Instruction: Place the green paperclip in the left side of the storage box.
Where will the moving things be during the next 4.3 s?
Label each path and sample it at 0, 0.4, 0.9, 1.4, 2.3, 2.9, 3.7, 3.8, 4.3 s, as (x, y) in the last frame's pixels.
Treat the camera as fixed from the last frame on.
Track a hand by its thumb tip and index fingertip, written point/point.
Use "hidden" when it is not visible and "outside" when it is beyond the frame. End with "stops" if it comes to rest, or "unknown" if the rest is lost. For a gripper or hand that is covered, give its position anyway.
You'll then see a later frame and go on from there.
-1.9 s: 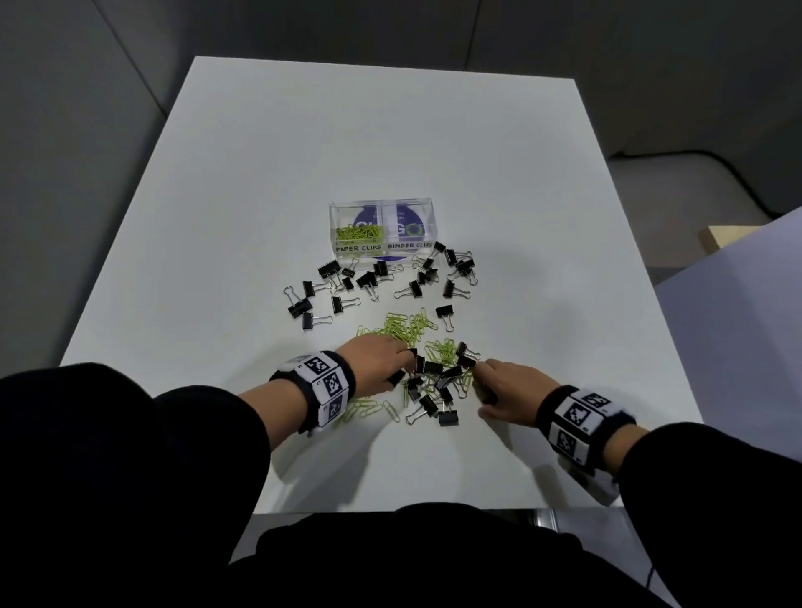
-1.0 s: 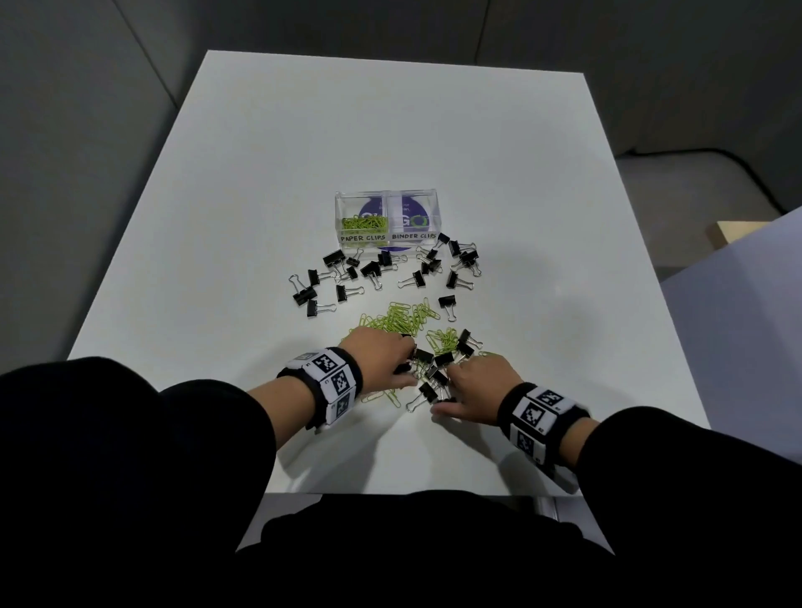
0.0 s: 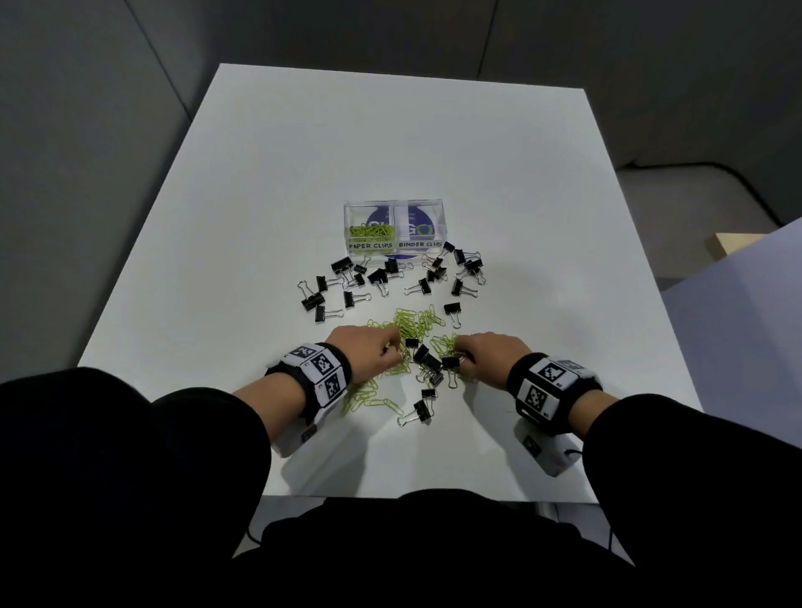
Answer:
black binder clip: (387, 350) (383, 354) (374, 274) hidden hidden hidden hidden hidden hidden
black binder clip: (449, 368) (450, 349) (431, 272) hidden hidden hidden hidden hidden hidden
left hand: (398, 346)/(393, 345) (390, 356)/(385, 348) (369, 281)/(367, 281) (397, 326)/(395, 315) (405, 343)/(420, 333) (420, 351)/(420, 332) (423, 351)/(418, 332) (423, 354)/(411, 333) (417, 342)/(413, 334)
right hand: (463, 357)/(461, 358) (450, 346)/(443, 342) (435, 266)/(424, 264) (424, 325)/(410, 304) (447, 346)/(434, 337) (447, 384)/(459, 363) (436, 335)/(455, 350) (423, 351)/(445, 346) (423, 353)/(439, 343)

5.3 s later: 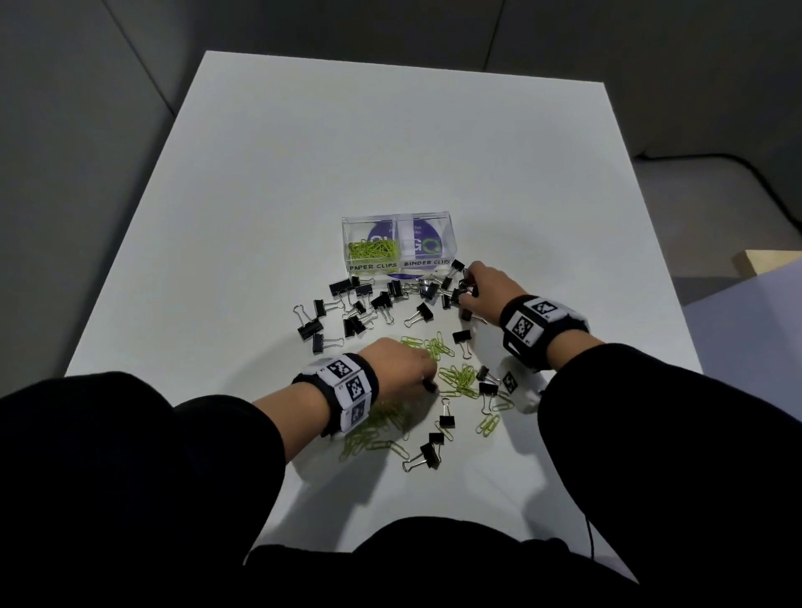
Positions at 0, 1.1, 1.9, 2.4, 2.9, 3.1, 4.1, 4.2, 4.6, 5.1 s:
black binder clip: (430, 455) (430, 455) (430, 455) (430, 455) (430, 455) (431, 457) (356, 290) (355, 286) hidden hidden
black binder clip: (487, 389) (478, 378) (476, 370) (475, 376) (480, 371) (503, 364) (453, 291) (446, 288) hidden hidden
left hand: (430, 384)/(433, 371) (450, 411)/(452, 398) (415, 391)/(425, 382) (424, 425)/(438, 407) (427, 398)/(426, 392) (442, 432)/(419, 411) (366, 288)/(352, 286) (366, 282)/(353, 279) (360, 349)/(361, 325) (381, 416)/(383, 371)
right hand: (461, 293)/(467, 278) (475, 395)/(471, 363) (462, 387)/(471, 369) (491, 357)/(476, 350) (472, 376)/(474, 366) (500, 362)/(501, 359) (460, 294)/(449, 289) (454, 289)/(442, 281) (452, 376)/(458, 364) (424, 400)/(440, 392)

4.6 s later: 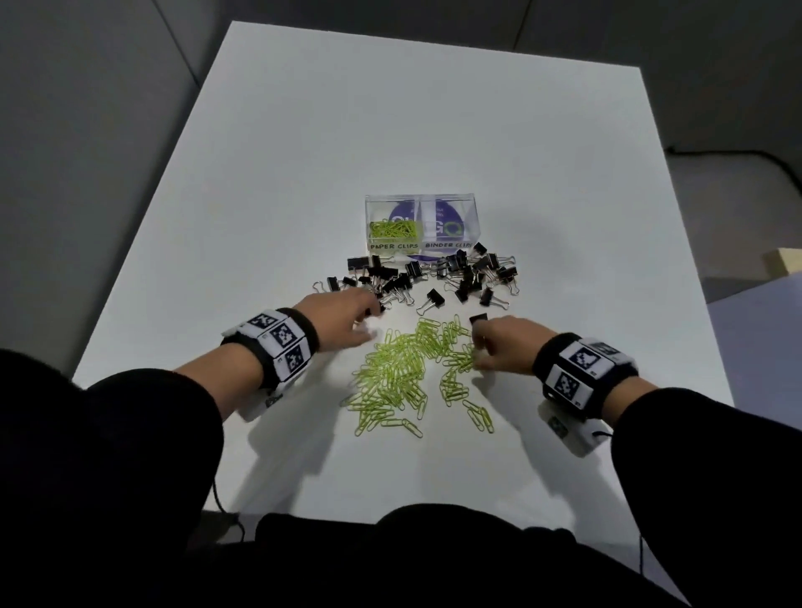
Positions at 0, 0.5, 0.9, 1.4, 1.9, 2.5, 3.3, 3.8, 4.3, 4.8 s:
black binder clip: (477, 320) (477, 320) (477, 320) (472, 330) (467, 341) (469, 336) (483, 309) stops
left hand: (379, 327)/(380, 304) (396, 394)/(400, 350) (407, 399)/(410, 348) (403, 391)/(416, 326) (381, 396)/(396, 337) (372, 391)/(378, 352) (400, 383)/(408, 324) (399, 364)/(401, 342) (396, 353)/(404, 343) (395, 345)/(397, 337)
right hand: (469, 359)/(475, 348) (440, 381)/(456, 374) (437, 398)/(449, 376) (434, 360)/(429, 321) (473, 344)/(461, 319) (474, 347)/(468, 329) (452, 395)/(458, 332) (449, 366)/(444, 348) (452, 353)/(450, 346) (461, 347)/(459, 339)

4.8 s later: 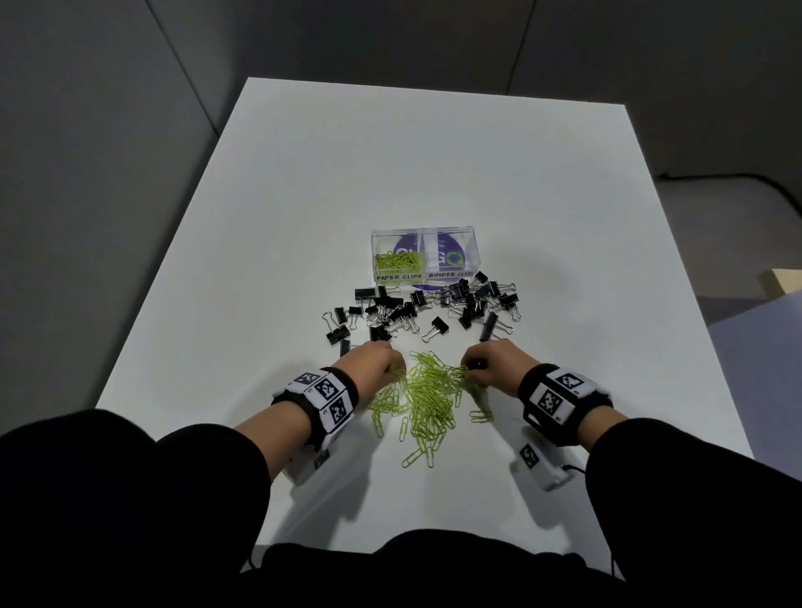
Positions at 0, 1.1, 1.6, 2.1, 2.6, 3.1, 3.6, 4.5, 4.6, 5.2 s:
bunch of green paperclips: (401, 375) (407, 252) hidden hidden hidden hidden hidden hidden hidden hidden
bunch of green paperclips: hidden hidden hidden hidden hidden (417, 381) (423, 378) (411, 375) (411, 373) (370, 225)
bunch of green paperclips: hidden hidden hidden hidden hidden (444, 383) (437, 380) (451, 375) (451, 373) (400, 229)
left hand: (402, 373)/(404, 365) (408, 251)/(412, 246) (434, 403)/(440, 346) (407, 394)/(411, 358) (428, 377)/(437, 339) (424, 397)/(423, 355) (418, 382)/(419, 367) (411, 367)/(418, 362) (411, 362)/(418, 357) (361, 220)/(366, 218)
right hand: (466, 373)/(463, 365) (444, 291)/(439, 292) (434, 417)/(439, 352) (480, 430)/(477, 384) (459, 407)/(455, 360) (441, 406)/(449, 368) (438, 389)/(438, 363) (452, 374)/(446, 368) (453, 371)/(447, 366) (405, 229)/(403, 233)

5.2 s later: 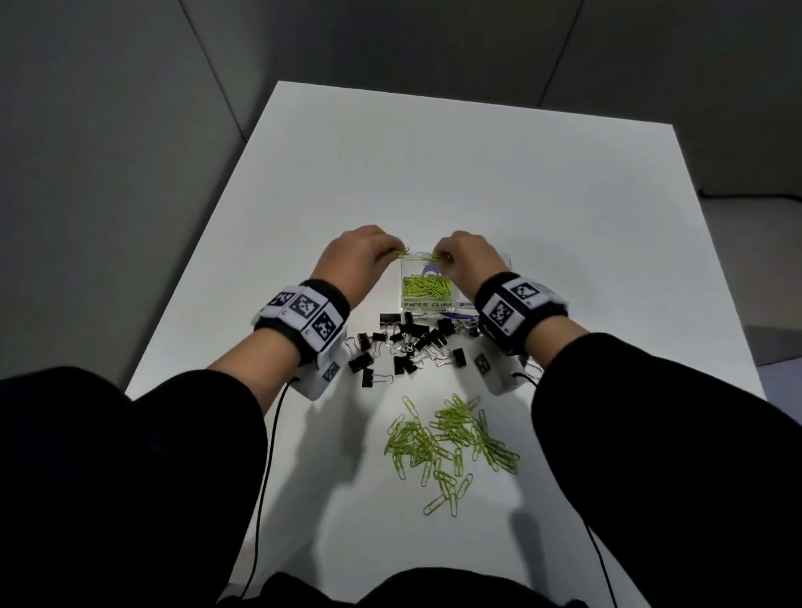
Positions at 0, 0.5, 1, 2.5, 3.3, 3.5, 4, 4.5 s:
bunch of green paperclips: (405, 255) (437, 279) hidden hidden hidden hidden hidden hidden
bunch of green paperclips: hidden hidden hidden (433, 426) (430, 416) (429, 411) (437, 361) (428, 237)
bunch of green paperclips: hidden hidden hidden (457, 422) (457, 418) (459, 415) (473, 350) (428, 278)
left hand: (396, 249)/(401, 246) (438, 266)/(441, 266) (432, 369)/(449, 355) (439, 444)/(433, 399) (423, 422)/(429, 403) (421, 415)/(434, 400) (437, 359)/(448, 343) (420, 235)/(429, 225)
right hand: (440, 259)/(438, 261) (472, 298)/(456, 298) (503, 430)/(506, 418) (457, 438)/(451, 399) (474, 418)/(457, 404) (476, 417)/(457, 403) (479, 349)/(468, 342) (437, 278)/(422, 272)

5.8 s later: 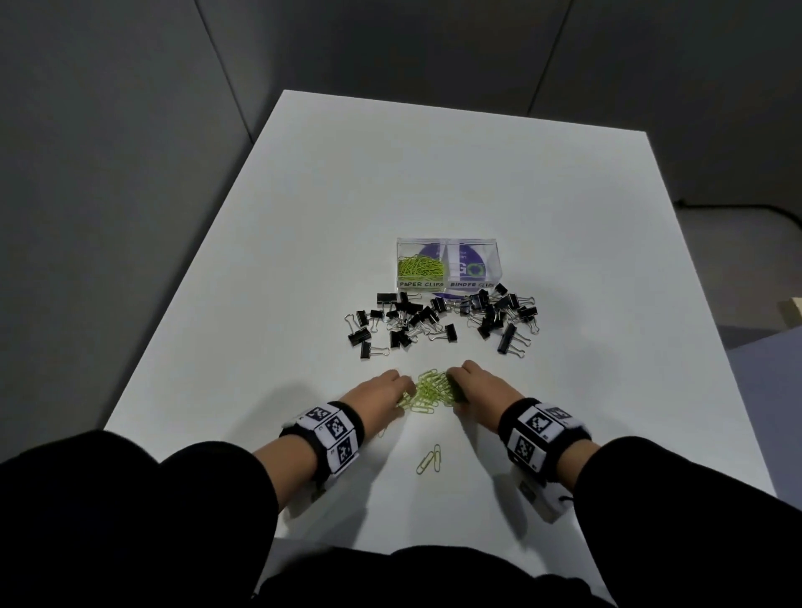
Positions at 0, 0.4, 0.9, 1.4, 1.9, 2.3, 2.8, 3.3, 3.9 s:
bunch of green paperclips: (416, 392) (414, 395) (409, 390) (424, 379) (435, 381) (435, 382) (429, 378) (417, 371) (405, 244)
bunch of green paperclips: (442, 389) (435, 389) (433, 382) (443, 383) (445, 382) (445, 382) (446, 381) (451, 379) (433, 247)
left hand: (404, 407)/(414, 386) (410, 438)/(406, 389) (408, 419)/(400, 381) (431, 408)/(417, 352) (427, 382)/(428, 367) (426, 375)/(427, 371) (420, 370)/(426, 368) (412, 365)/(419, 360) (394, 242)/(402, 236)
right hand: (455, 402)/(448, 374) (434, 464)/(428, 394) (424, 406)/(427, 354) (437, 416)/(433, 348) (449, 392)/(447, 369) (449, 381)/(448, 371) (463, 383)/(451, 370) (469, 372)/(455, 366) (438, 245)/(432, 249)

